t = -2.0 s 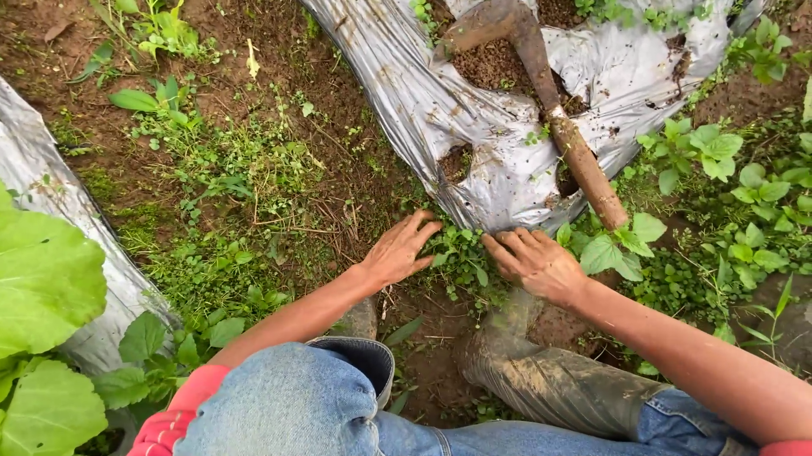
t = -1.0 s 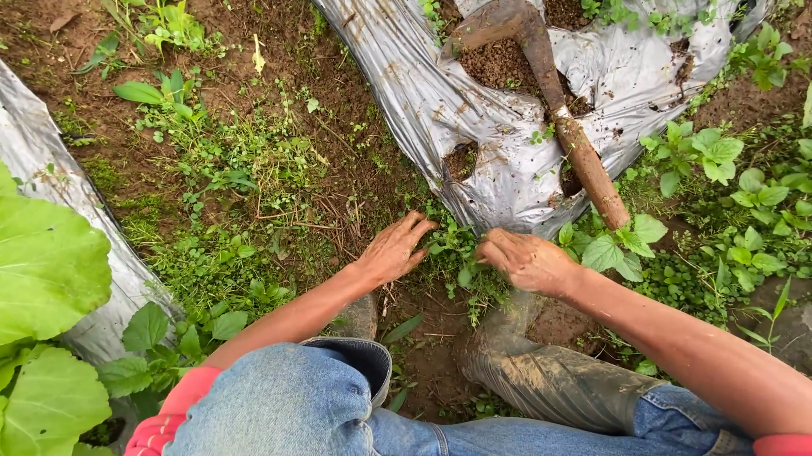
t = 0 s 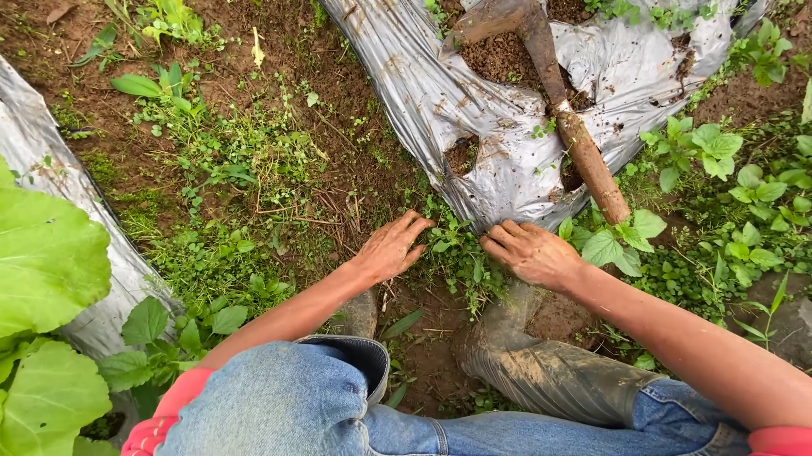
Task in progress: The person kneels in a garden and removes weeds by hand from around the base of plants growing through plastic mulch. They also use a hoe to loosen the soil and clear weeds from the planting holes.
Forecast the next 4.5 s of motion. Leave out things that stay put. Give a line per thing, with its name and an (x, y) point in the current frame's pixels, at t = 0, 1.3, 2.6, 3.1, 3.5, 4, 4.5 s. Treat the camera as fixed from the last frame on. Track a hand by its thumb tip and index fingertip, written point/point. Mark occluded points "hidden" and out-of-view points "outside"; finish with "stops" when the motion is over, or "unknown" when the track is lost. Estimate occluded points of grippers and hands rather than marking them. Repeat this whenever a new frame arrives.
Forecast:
low leafy weed clump: (457, 253) (409, 267) hidden hidden hidden hidden hidden
left hand: (421, 249)/(431, 230) (390, 240)/(398, 219) (290, 164)/(270, 150) (376, 215)/(371, 190) (422, 222)/(404, 184) (425, 199)/(405, 198) (373, 177)/(378, 182)
right hand: (507, 255)/(488, 242) (430, 250)/(428, 249) (363, 239)/(361, 227) (393, 249)/(398, 249) (411, 244)/(412, 248) (399, 222)/(399, 231) (390, 248)/(386, 250)

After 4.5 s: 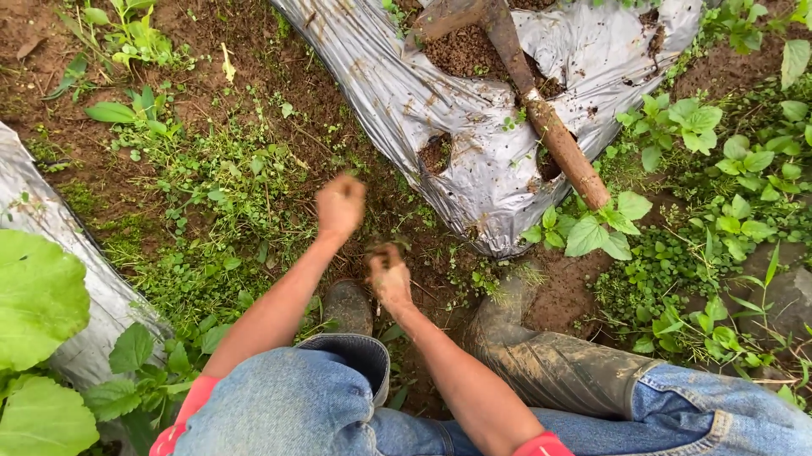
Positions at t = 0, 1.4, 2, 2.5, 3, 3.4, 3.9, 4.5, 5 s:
small weed tuft: (483, 279) (483, 279) (483, 279) (489, 280) (462, 282) hidden hidden hidden hidden
left hand: (352, 185)/(358, 189) (417, 208)/(414, 216) (414, 201)/(401, 211) (369, 190)/(369, 208) (375, 200)/(374, 216) (367, 206)/(365, 222) (369, 202)/(367, 218) (281, 193)/(273, 192) (284, 200)/(226, 202)
right hand: (377, 253)/(373, 256) (426, 252)/(408, 263) (424, 254)/(409, 259) (474, 266)/(495, 296) (458, 287)/(470, 288) (474, 269)/(499, 281) (433, 284)/(455, 293) (362, 250)/(365, 239) (347, 266)/(352, 233)

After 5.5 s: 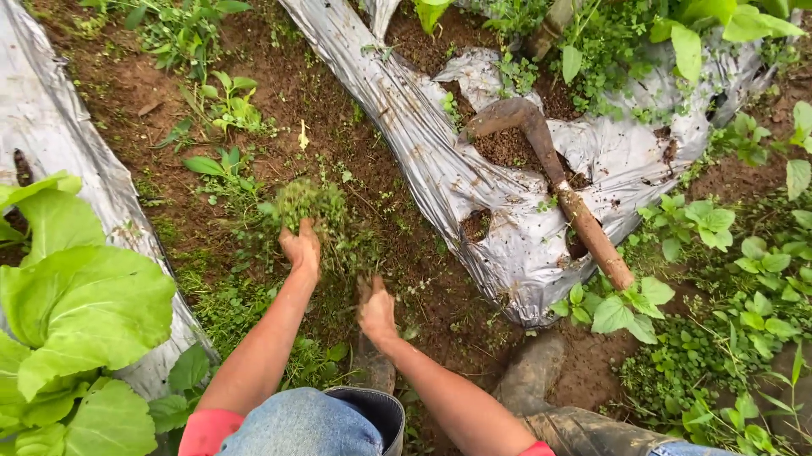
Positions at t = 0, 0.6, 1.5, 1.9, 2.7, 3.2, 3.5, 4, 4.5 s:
bunch of small-leaved weeds with a twig: (606, 63) (606, 63) (606, 63) (628, 57) (623, 50) (613, 35) (611, 33) (617, 27) (622, 50)
loose pile of weeds: (311, 213) (292, 197) (286, 184) stops
left hand: (305, 221)/(283, 229) (337, 229)/(302, 213) (522, 101)/(520, 75) (520, 94)/(516, 69) (517, 97)/(519, 72) stops
right hand: (363, 297)/(357, 293) (394, 322)/(391, 292) (576, 103)/(586, 84) (636, 67)/(628, 70) (622, 63)/(631, 56) (628, 43)/(624, 22) (609, 45)/(620, 28) (590, 64)/(577, 47) (648, 5)/(663, 17)

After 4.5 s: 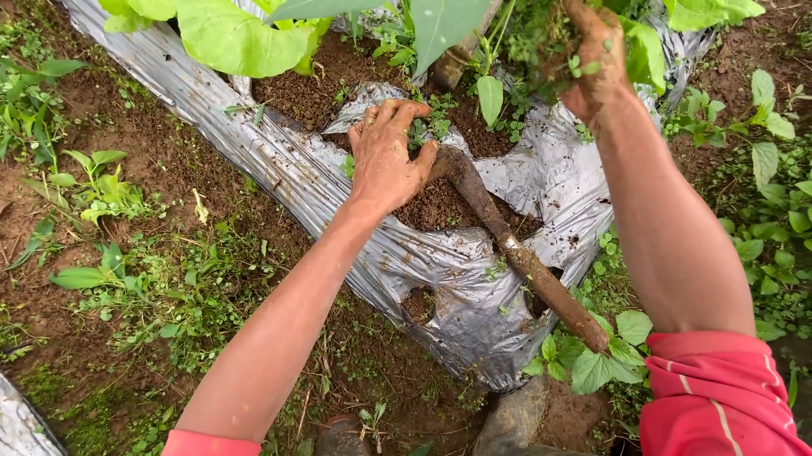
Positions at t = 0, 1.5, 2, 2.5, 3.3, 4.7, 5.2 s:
bunch of small-leaved weeds with a twig: (548, 48) outside (553, 4) outside hidden (571, 39) (550, 67)
right hand: (569, 1)/(590, 6) (513, 16)/outside (532, 21)/(552, 12) (526, 44)/(515, 26) outside (535, 85)/(582, 43) (523, 111)/(543, 73)

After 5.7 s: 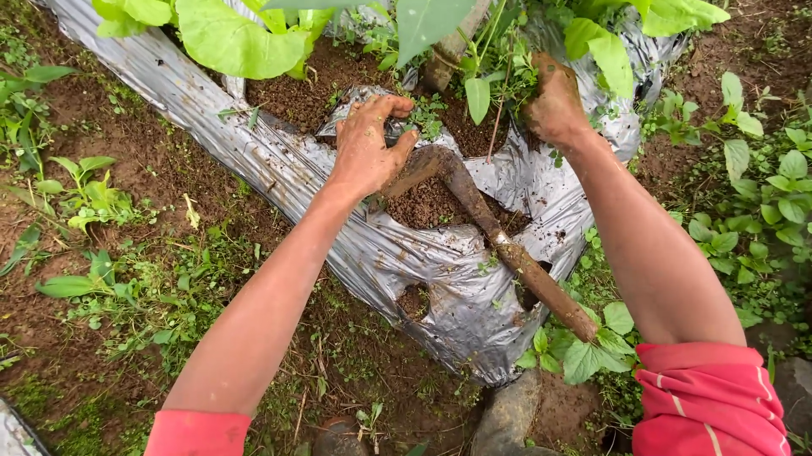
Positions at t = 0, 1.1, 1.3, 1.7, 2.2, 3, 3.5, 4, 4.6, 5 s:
bunch of small-leaved weeds with a twig: (520, 76) (611, 75) (716, 95) (588, 118) (597, 112) (634, 99) (550, 97) (534, 88) (539, 104) (571, 83)
right hand: (533, 104)/(532, 55) (633, 93)/(634, 77) (634, 130)/(687, 80) (580, 145)/(586, 121) (601, 151)/(632, 100) (595, 129)/(594, 115) (550, 134)/(559, 84) (543, 128)/(537, 89) (549, 145)/(561, 91) (602, 122)/(590, 120)

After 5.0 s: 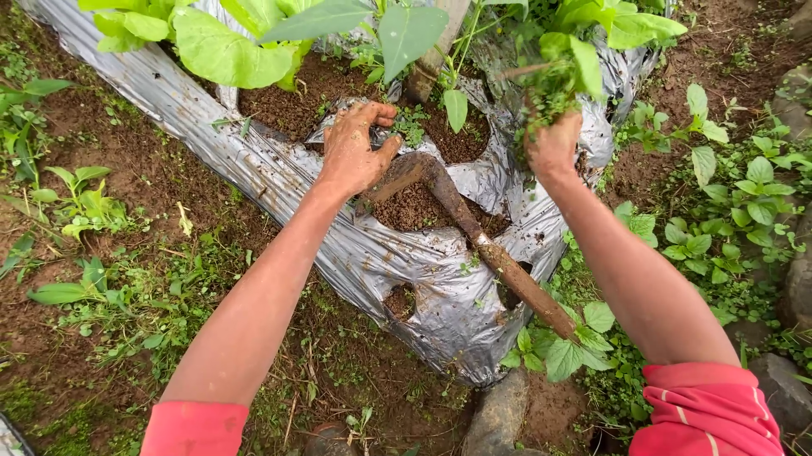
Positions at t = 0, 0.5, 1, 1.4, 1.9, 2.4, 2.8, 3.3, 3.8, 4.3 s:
bunch of small-leaved weeds with a twig: (548, 95) (435, 152) (215, 266) (162, 271) (269, 334) (239, 330) outside hidden hidden hidden
left hand: (395, 141)/(395, 117) (385, 184)/(373, 165) (213, 297)/(218, 272) (176, 264)/(172, 269) (297, 366)/(260, 309) (256, 360)/(237, 312) (140, 365)/(75, 313) (385, 160)/(376, 123) (407, 117)/(406, 120) (422, 141)/(401, 118)
right hand: (578, 132)/(568, 130) (426, 181)/(421, 173) (239, 315)/(244, 289) (225, 296)/(213, 267) (275, 330)/(280, 315) (272, 338)/(250, 318) (323, 325)/(323, 311) (414, 245)/(416, 240) (405, 236)/(411, 217) (413, 241)/(416, 239)

